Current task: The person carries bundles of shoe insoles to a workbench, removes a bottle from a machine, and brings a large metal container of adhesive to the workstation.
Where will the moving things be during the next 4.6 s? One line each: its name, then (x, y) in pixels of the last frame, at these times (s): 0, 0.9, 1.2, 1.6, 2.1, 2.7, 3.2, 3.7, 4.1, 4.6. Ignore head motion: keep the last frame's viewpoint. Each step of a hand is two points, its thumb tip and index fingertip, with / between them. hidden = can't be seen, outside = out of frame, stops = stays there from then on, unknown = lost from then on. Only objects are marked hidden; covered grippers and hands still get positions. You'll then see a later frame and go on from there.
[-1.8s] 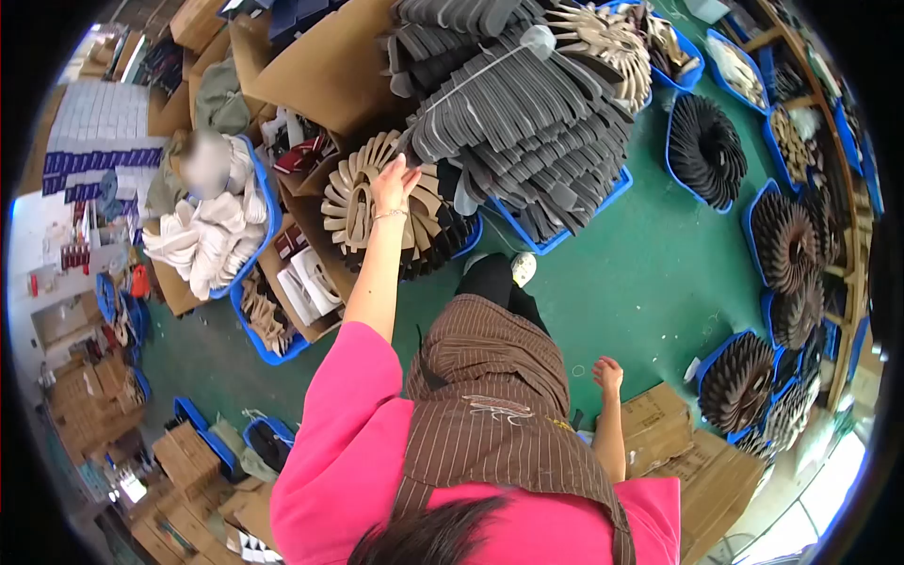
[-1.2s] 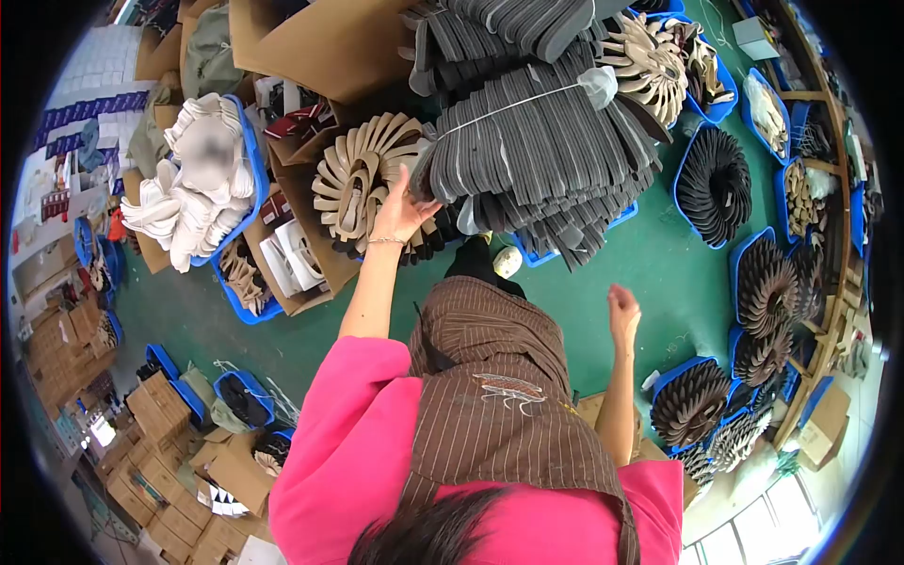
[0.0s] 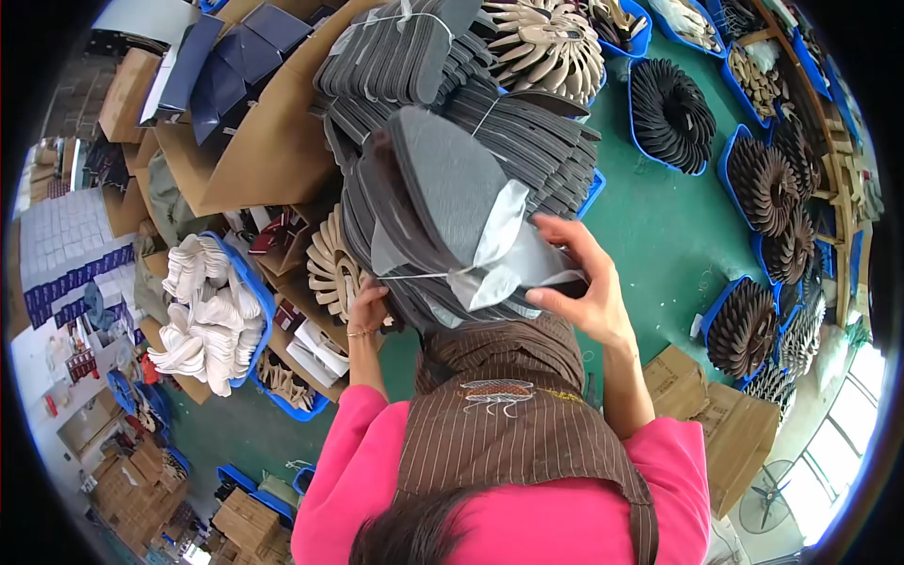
tied bundle of gray insoles: (441, 219) (570, 264) (590, 284) (601, 291) (657, 283) (655, 339) stops
tied bundle of gray insoles: (516, 141) (516, 141) (516, 141) (516, 141) (516, 141) (516, 141) (516, 141) (485, 176) (486, 176) (458, 219)
left hand: (380, 289)/(383, 263) (430, 224)/(412, 194) (451, 225)/(429, 191) (473, 229)/(449, 192) (622, 264)/(627, 226) (741, 398)/(757, 378) (603, 343)/(603, 315) (426, 239)/(416, 252) (433, 204)/(440, 216) (406, 254)/(423, 249)
right hand: (533, 296)/(542, 223) (692, 323)/(706, 293) (709, 335)/(716, 307) (711, 333)/(718, 304) (674, 346)/(679, 332) (659, 423)/(655, 430) (628, 348)/(628, 340) (631, 198)/(621, 193) (559, 125)/(558, 117) (525, 292)/(538, 246)

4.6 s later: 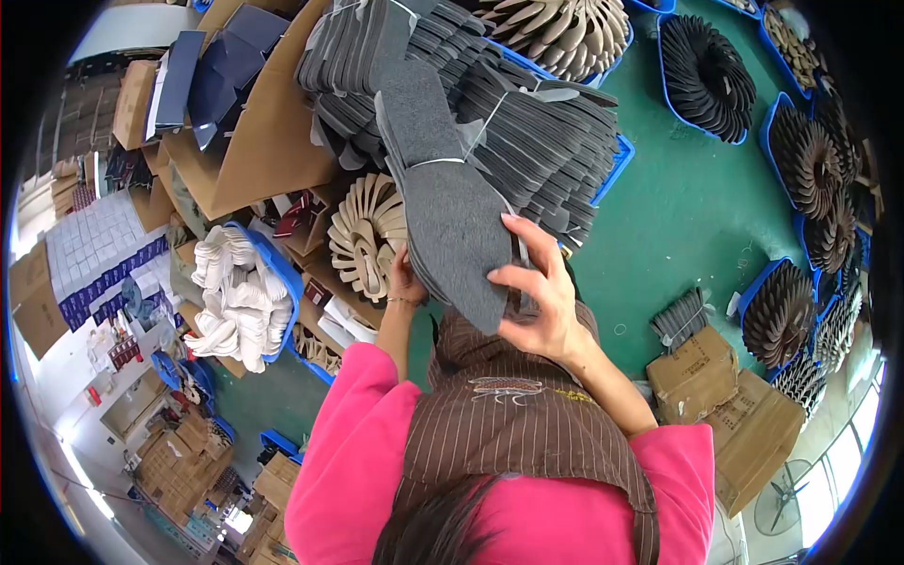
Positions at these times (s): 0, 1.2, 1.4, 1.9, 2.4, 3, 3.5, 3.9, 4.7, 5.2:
tied bundle of gray insoles: (449, 212) (725, 385) (683, 324) (683, 324) (683, 324) (683, 324) (683, 324) (683, 324) (683, 324) hidden
tied bundle of gray insoles: (530, 141) (530, 141) (530, 141) (530, 141) (498, 157) (532, 210) (580, 196) (609, 245) (692, 305) (687, 329)
left hand: (405, 245)/(424, 237) (751, 408)/(779, 391) (698, 372)/(718, 356) (495, 235)/(473, 220) (450, 197)/(458, 207) (459, 246)/(456, 212) (506, 190)/(460, 131) (525, 184)/(474, 129) (696, 305)/(727, 271) (695, 391)/(717, 377)
right hand: (490, 314)/(495, 272) (684, 425)/(676, 440) (657, 384)/(657, 381) (668, 276)/(668, 268) (549, 121)/(565, 105) (605, 324)/(616, 280) (688, 363)/(743, 334) (719, 354)/(757, 366) (692, 361)/(696, 357) (671, 405)/(671, 411)

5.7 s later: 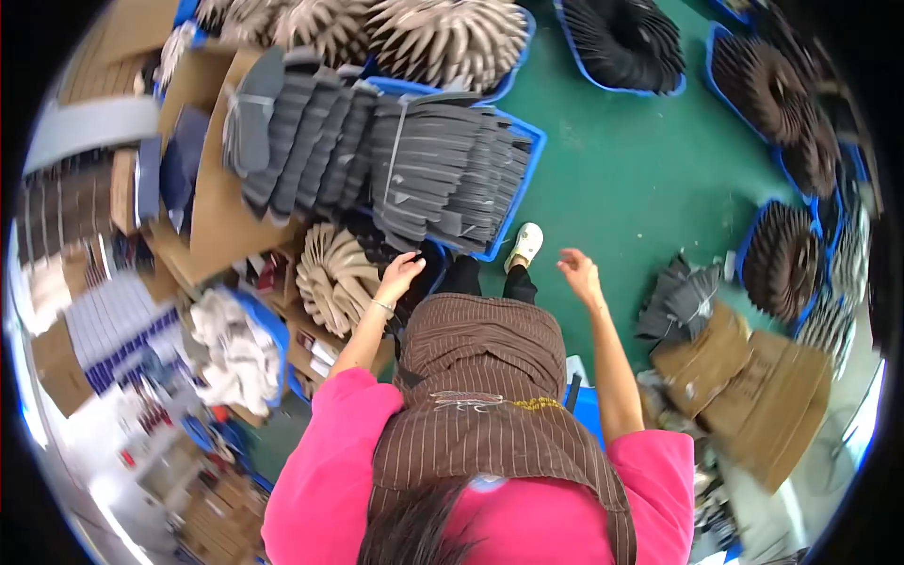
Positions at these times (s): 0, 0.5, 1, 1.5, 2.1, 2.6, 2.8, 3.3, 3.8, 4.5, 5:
tied bundle of gray insoles: (424, 167) (427, 166) (403, 183) (400, 191) (507, 218) (723, 353) (699, 310) stops
tied bundle of gray insoles: hidden hidden hidden hidden hidden (461, 163) (461, 163) (461, 163) (442, 165) (434, 189) (391, 221)
tied bundle of gray insoles: hidden hidden hidden hidden hidden hidden hidden hidden hidden (457, 135) (440, 193)
left hand: (425, 261)/(415, 253) (385, 205)/(402, 213) (367, 252)/(382, 244) (354, 259)/(362, 222) (424, 250)/(414, 211) (717, 397)/(759, 374) (620, 345)/(646, 320) (420, 248)/(401, 245) (419, 214)/(438, 222) (408, 250)/(416, 248) (399, 257)/(413, 246)
right hand: (559, 263)/(563, 252) (448, 98)/(467, 90) (364, 191)/(373, 155) (365, 354)/(390, 341) (562, 351)/(620, 319) (677, 414)/(677, 429) (641, 375)/(645, 376) (551, 266)/(552, 259) (494, 111)/(513, 108) (466, 171)/(475, 148) (435, 259)/(443, 224)

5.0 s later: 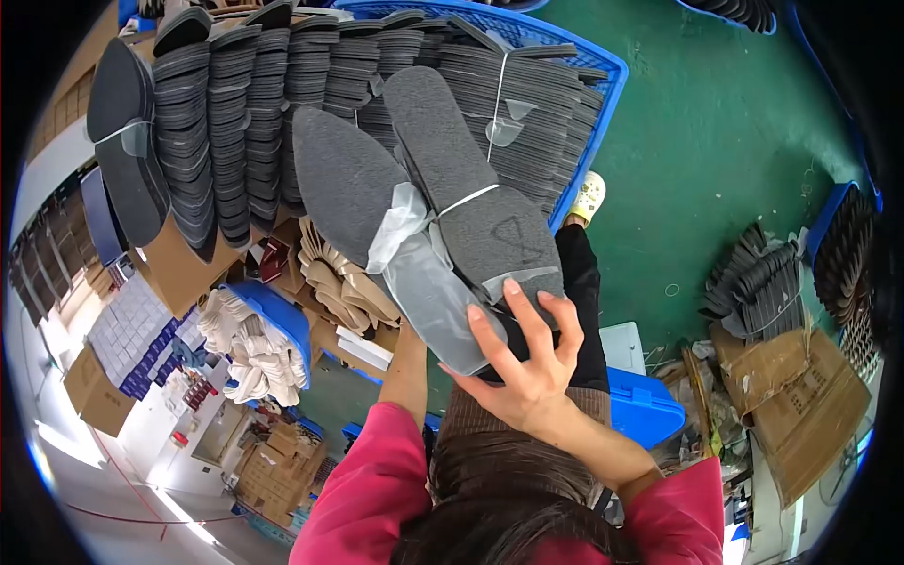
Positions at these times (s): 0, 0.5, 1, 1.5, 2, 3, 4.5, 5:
tied bundle of gray insoles: (388, 240) (470, 216) (526, 215) (598, 319) (628, 342) (462, 340) (719, 259) (776, 323)
tied bundle of gray insoles: (466, 191) (551, 148) (537, 176) (525, 200) stops
left hand: (415, 268)/(433, 246) (404, 282)/(417, 262) (460, 288)/(445, 252) (504, 364)/(480, 325) (525, 398)/(487, 375) (404, 290)/(411, 258) (578, 228)/(561, 165) (737, 369)/(772, 329)
right hand: (464, 362)/(474, 319) (562, 287)/(578, 235) (608, 246)/(629, 211) (653, 273)/(649, 251) (698, 248)/(691, 224) (594, 441)/(564, 434) (736, 380)/(753, 334) (740, 404)/(730, 403)

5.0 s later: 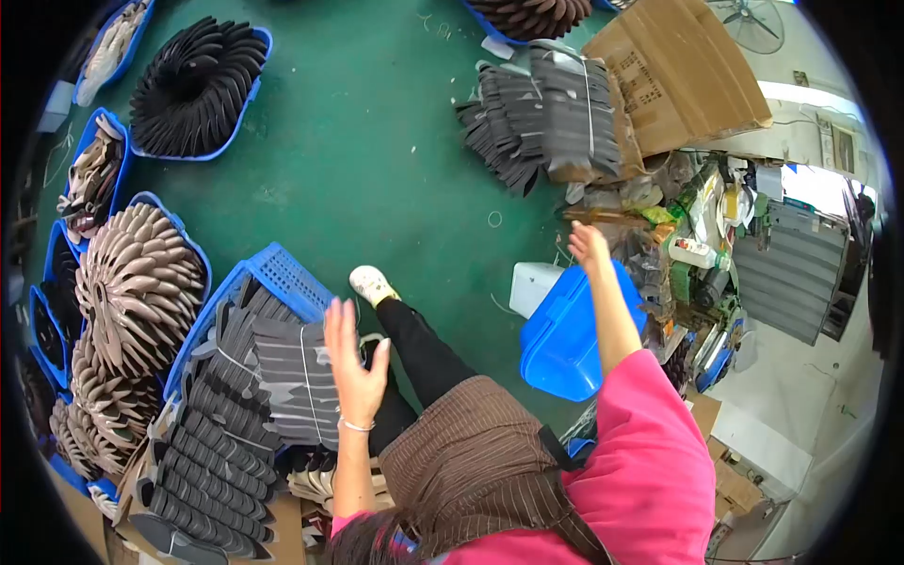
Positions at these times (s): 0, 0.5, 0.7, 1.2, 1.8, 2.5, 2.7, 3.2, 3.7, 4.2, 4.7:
tied bundle of gray insoles: (297, 381) (297, 381) (302, 395) (333, 419) (338, 498) (331, 500) (334, 497) (345, 511) (347, 509) (341, 499) (337, 483)
tied bundle of gray insoles: (177, 544) (177, 544) (177, 544) (177, 544) (177, 544) (177, 544) outside outside outside (188, 539) (178, 291)
tied bundle of gray insoles: (233, 353) (233, 353) (233, 353) (233, 353) (263, 374) (270, 360) stops
left hand: (385, 341)/(349, 303) (319, 450)/(320, 463) (320, 438)/(322, 444) (338, 464)/(347, 453) (362, 519)/(363, 518) (363, 517)/(364, 522) (368, 513)/(368, 521) (364, 517)/(361, 522) (367, 515)/(363, 520) (369, 510)/(361, 515) (371, 506)/(361, 512)
right hand: (574, 221)/(581, 224) (307, 321)/(304, 306) (284, 347)/(282, 312) (304, 374)/(319, 351) (261, 390)/(261, 371) (199, 526)/(196, 514) (185, 564)/(179, 543) outside outside (234, 560)/(198, 521) (185, 316)/(182, 276)

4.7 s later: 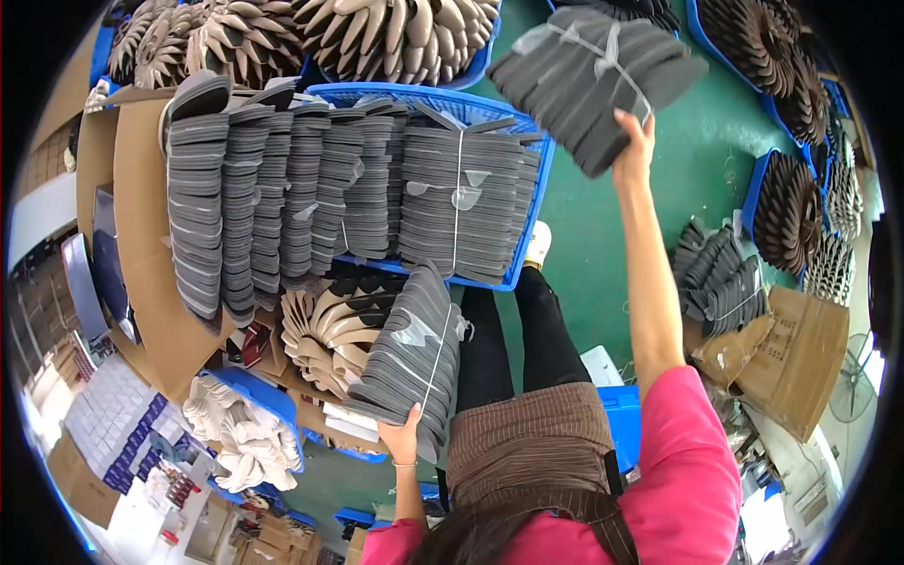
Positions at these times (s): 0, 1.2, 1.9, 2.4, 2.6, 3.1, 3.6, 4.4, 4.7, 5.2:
tied bundle of gray insoles: (412, 353) (410, 366) (410, 368) (406, 376) (407, 374) (408, 376) (418, 368) (436, 356) stops
tied bundle of gray insoles: (593, 85) (540, 94) stops
tied bundle of gray insoles: (463, 198) (451, 232) (471, 293) (475, 315) (476, 316) (477, 321) (500, 286) (681, 307) (636, 310) (580, 332)
left hand: (416, 406)/(388, 398) (417, 413)/(393, 411) (420, 406)/(396, 405) (422, 408)/(399, 407) (421, 408)/(400, 405) (422, 409)/(403, 406) (428, 407)/(404, 406) (436, 407)/(409, 408) (432, 407)/(401, 412) (440, 402)/(408, 402)
right hand: (620, 113)/(633, 96) (455, 245)/(432, 198) (487, 301)/(466, 288) (487, 328)/(473, 320) (487, 331)/(474, 323) (491, 337)/(478, 332) (534, 296)/(558, 262) (631, 299)/(607, 291) (623, 304)/(600, 293) (613, 311)/(593, 297)

